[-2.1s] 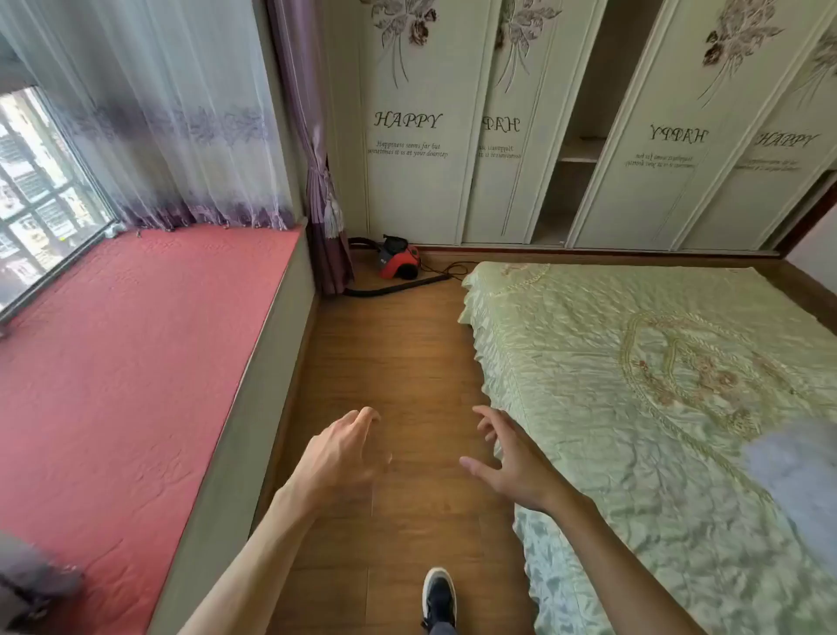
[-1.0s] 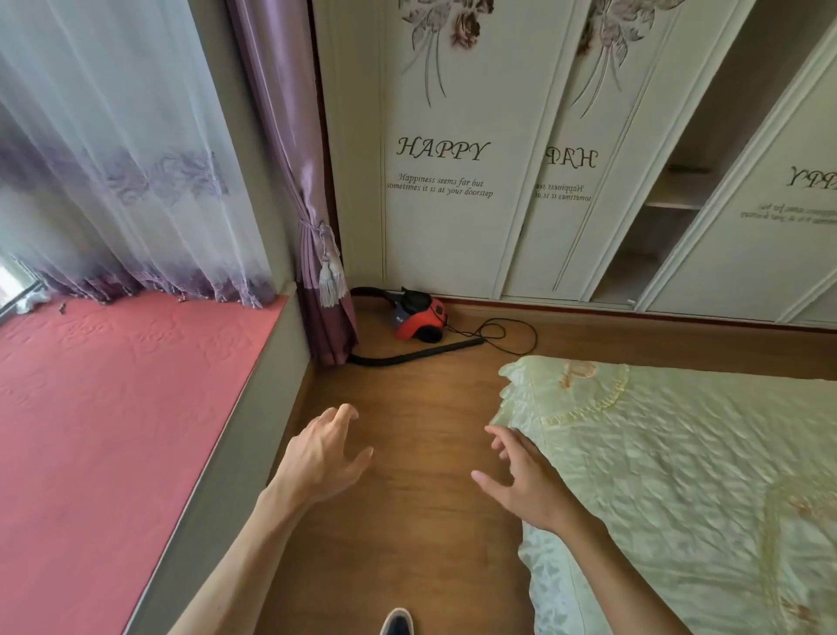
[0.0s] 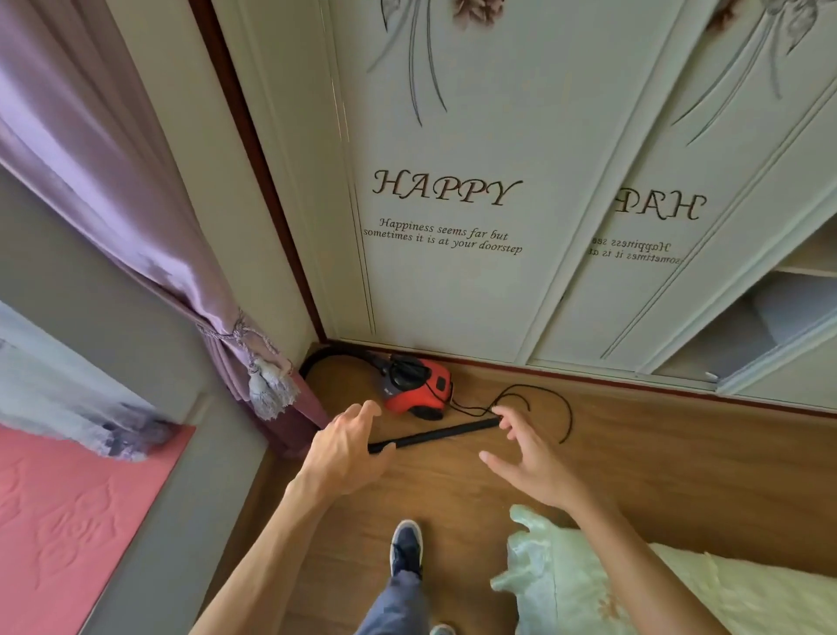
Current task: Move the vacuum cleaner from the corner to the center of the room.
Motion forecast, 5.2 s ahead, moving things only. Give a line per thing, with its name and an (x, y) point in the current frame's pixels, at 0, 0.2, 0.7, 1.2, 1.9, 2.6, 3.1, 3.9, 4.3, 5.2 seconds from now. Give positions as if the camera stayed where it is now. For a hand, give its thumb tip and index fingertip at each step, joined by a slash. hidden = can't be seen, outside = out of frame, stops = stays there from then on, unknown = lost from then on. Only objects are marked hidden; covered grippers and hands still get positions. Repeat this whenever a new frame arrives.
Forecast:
red and black vacuum cleaner: (417, 385) (417, 385) (417, 385) (417, 385) (417, 385) (417, 385) (416, 385) (419, 386) (424, 376) (436, 348)
black vacuum hose: (392, 444) (392, 444) (392, 444) (392, 444) (392, 444) (388, 446) (389, 450) (389, 421) (400, 399) (385, 357)
black power plug with cord: hidden hidden hidden (396, 363) (396, 363) (396, 363) (395, 364) (402, 367) (409, 353) (426, 317)
left hand: (395, 441)/(380, 410) (392, 371)/(377, 348) (375, 297)/(360, 288) (388, 328)/(373, 328) (411, 395)/(402, 403) (413, 422)/(404, 435) (412, 429)/(405, 443) (418, 405)/(399, 414) (435, 390)/(416, 392) (438, 352)/(413, 349)
right hand: (480, 451)/(490, 409) (459, 376)/(466, 344) (419, 292)/(419, 275) (414, 306)/(400, 296) (406, 363)/(399, 353) (404, 365)/(391, 360) (403, 366)/(402, 373) (409, 370)/(407, 375) (417, 356)/(415, 361) (437, 320)/(437, 328)

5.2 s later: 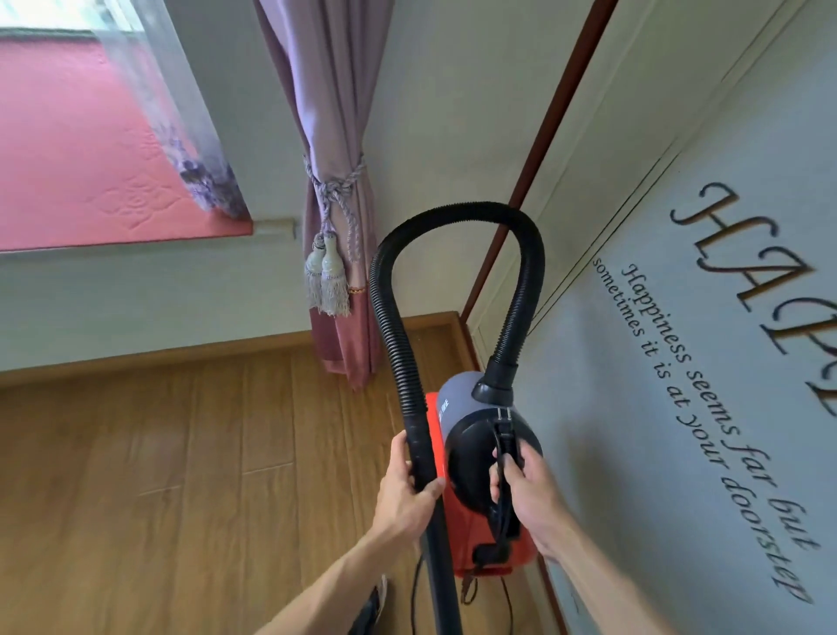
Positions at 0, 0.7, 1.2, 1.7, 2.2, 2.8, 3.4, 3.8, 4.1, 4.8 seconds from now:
red and black vacuum cleaner: (479, 471) (478, 543) outside hidden hidden hidden hidden hidden hidden hidden
black vacuum hose: (411, 393) (369, 604) hidden hidden hidden hidden hidden hidden hidden hidden
black power plug with cord: (505, 429) (508, 436) outside hidden hidden hidden hidden hidden hidden hidden
left hand: (444, 481)/(426, 431) (434, 528)/(396, 442) outside unknown
right hand: (504, 452)/(489, 459) (509, 492)/(490, 509) outside unknown

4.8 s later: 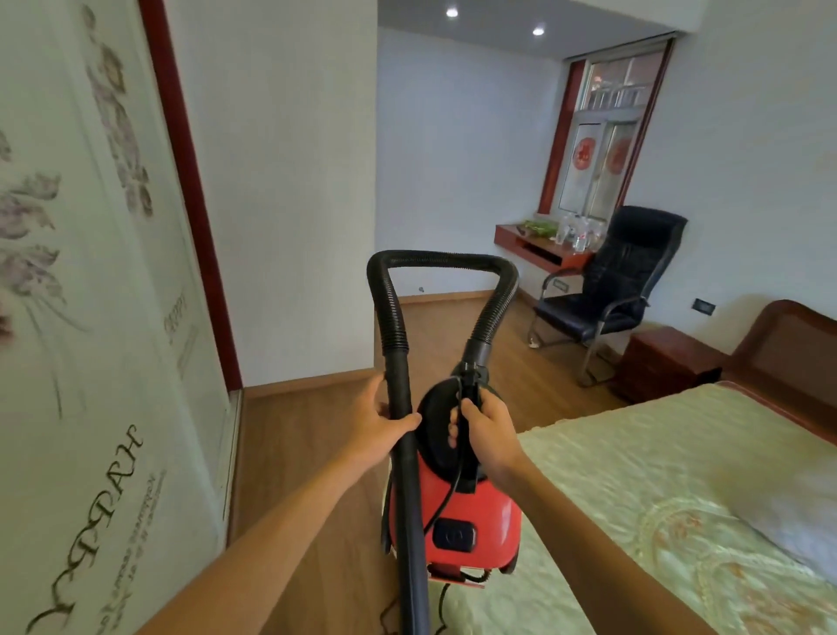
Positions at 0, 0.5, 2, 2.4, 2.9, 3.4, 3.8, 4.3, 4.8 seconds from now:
red and black vacuum cleaner: (458, 484) (364, 390) (373, 264) (391, 249) (416, 238) (465, 240) (494, 239) (513, 246) (518, 267)
black vacuum hose: (395, 347) (306, 306) (353, 238) (375, 227) (409, 222) (452, 225) (475, 226) (490, 237) (491, 260)
black power plug with cord: (468, 384) (363, 321) (380, 239) (398, 230) (429, 226) (474, 230) (502, 231) (519, 242) (519, 264)
left hand: (422, 417)/(395, 372) (337, 350)/(312, 324) (363, 255)/(353, 244) (384, 243)/(376, 233) (414, 237)/(409, 229) (456, 238)/(450, 231) (480, 237)/(473, 231) (497, 248)/(491, 242) (499, 269)/(491, 265)
right hand: (464, 403)/(456, 404) (361, 337)/(354, 337) (378, 249)/(374, 249) (397, 240)/(394, 239) (429, 235)/(426, 233) (474, 238)/(471, 237) (501, 239)/(499, 238) (519, 250)/(517, 250) (520, 270)/(518, 272)

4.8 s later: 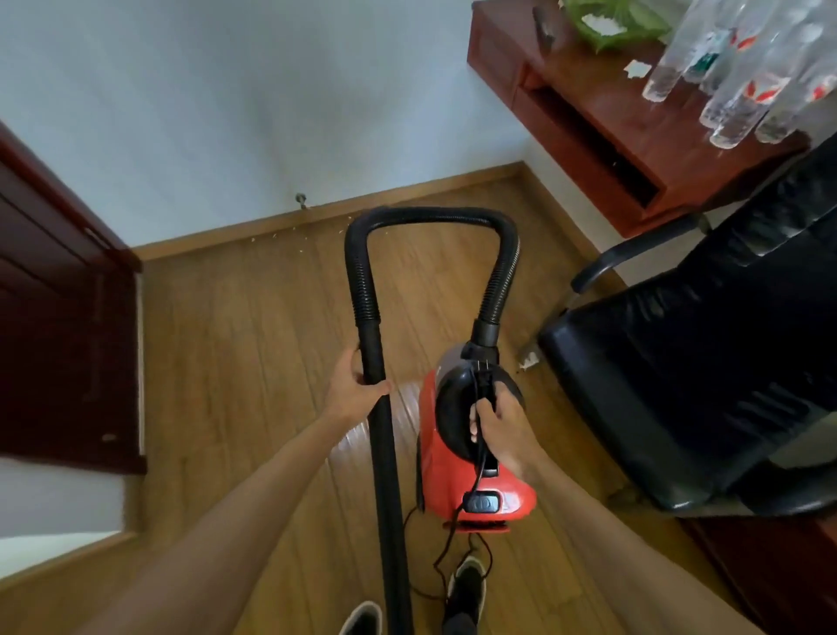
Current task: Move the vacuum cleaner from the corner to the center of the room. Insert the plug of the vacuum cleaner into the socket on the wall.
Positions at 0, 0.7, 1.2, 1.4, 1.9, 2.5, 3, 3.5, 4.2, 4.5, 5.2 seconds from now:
red and black vacuum cleaner: (468, 443) (424, 400) (411, 399) (405, 396) (402, 392) stops
black vacuum hose: (366, 317) (353, 368) (351, 370) (350, 369) (345, 370) (331, 379) stops
black power plug with cord: (483, 377) (425, 362) (408, 362) (402, 360) (400, 353) stops
left hand: (393, 387)/(366, 339) (381, 404)/(356, 381) (370, 397)/(354, 380) (369, 394)/(354, 378) (360, 392)/(348, 377) (344, 401)/(333, 391) (364, 389)/(361, 378) (356, 368)/(359, 361) (401, 375)/(394, 367) (416, 386)/(409, 379) (413, 379)/(398, 373)
right hand: (483, 401)/(475, 401) (427, 375)/(425, 375) (408, 372)/(407, 374) (402, 369)/(401, 370) (400, 360)/(396, 362) (400, 360)/(395, 360) (408, 367)/(409, 362) (405, 355)/(407, 346) (434, 353)/(431, 349) (437, 361)/(432, 356) (391, 356)/(397, 346)

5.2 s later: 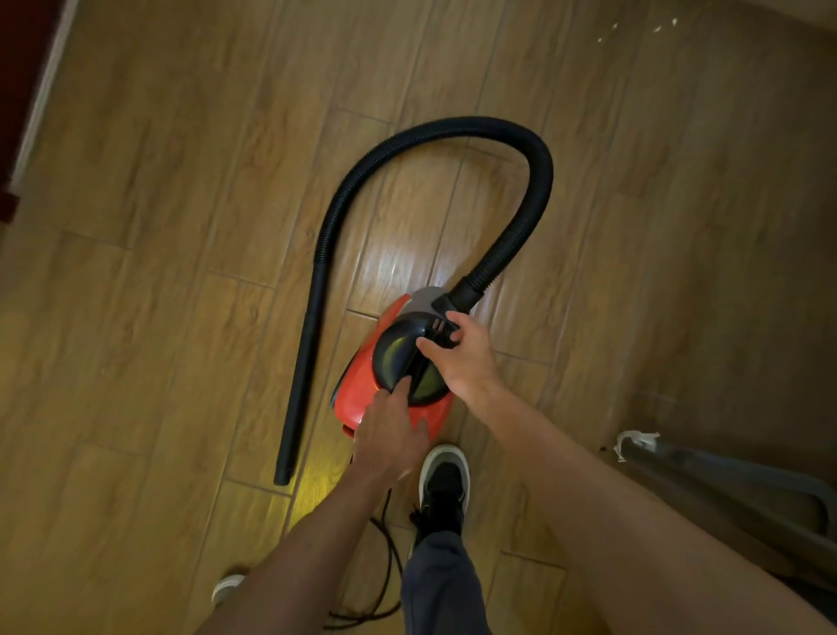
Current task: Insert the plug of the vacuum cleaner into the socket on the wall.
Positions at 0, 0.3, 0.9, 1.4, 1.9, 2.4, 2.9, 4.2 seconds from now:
black power plug with cord: (438, 331) (435, 338) (425, 345) (385, 381) hidden hidden hidden hidden
left hand: (419, 414)/(404, 371) (415, 405)/(407, 376) (427, 421)/(429, 420) (372, 486)/(390, 482) unknown
right hand: (411, 337)/(442, 314) (425, 348)/(437, 329) (421, 361)/(435, 352) (372, 370)/(391, 387) unknown

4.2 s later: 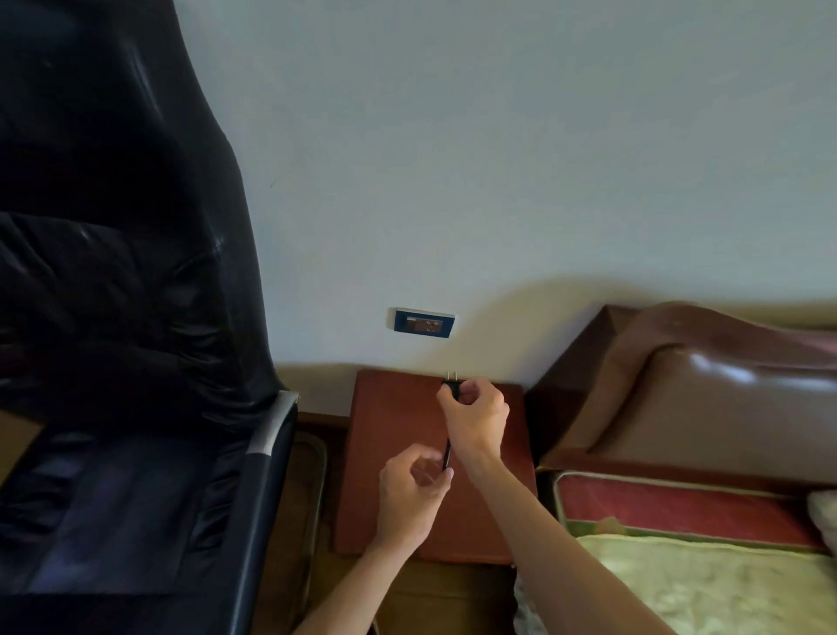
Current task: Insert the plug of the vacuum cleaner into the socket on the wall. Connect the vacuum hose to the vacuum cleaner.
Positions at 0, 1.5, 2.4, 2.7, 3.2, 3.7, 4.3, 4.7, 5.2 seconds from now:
black power plug with cord: (451, 386) (431, 334) stops
left hand: (455, 467)/(450, 461) (428, 389)/(425, 385) (432, 383)/(428, 378) (433, 383)/(430, 377) (430, 379)/(427, 374) (399, 383)/(391, 366) (361, 376)/(355, 338) (328, 437)/(310, 390) outside
right hand: (447, 386)/(454, 398) (428, 334)/(433, 342) (431, 331)/(437, 338) (431, 330)/(437, 337) (431, 327)/(437, 334) (424, 361)/(436, 340) (424, 386)/(431, 345) (432, 435)/(432, 377) (347, 617)/(323, 521)

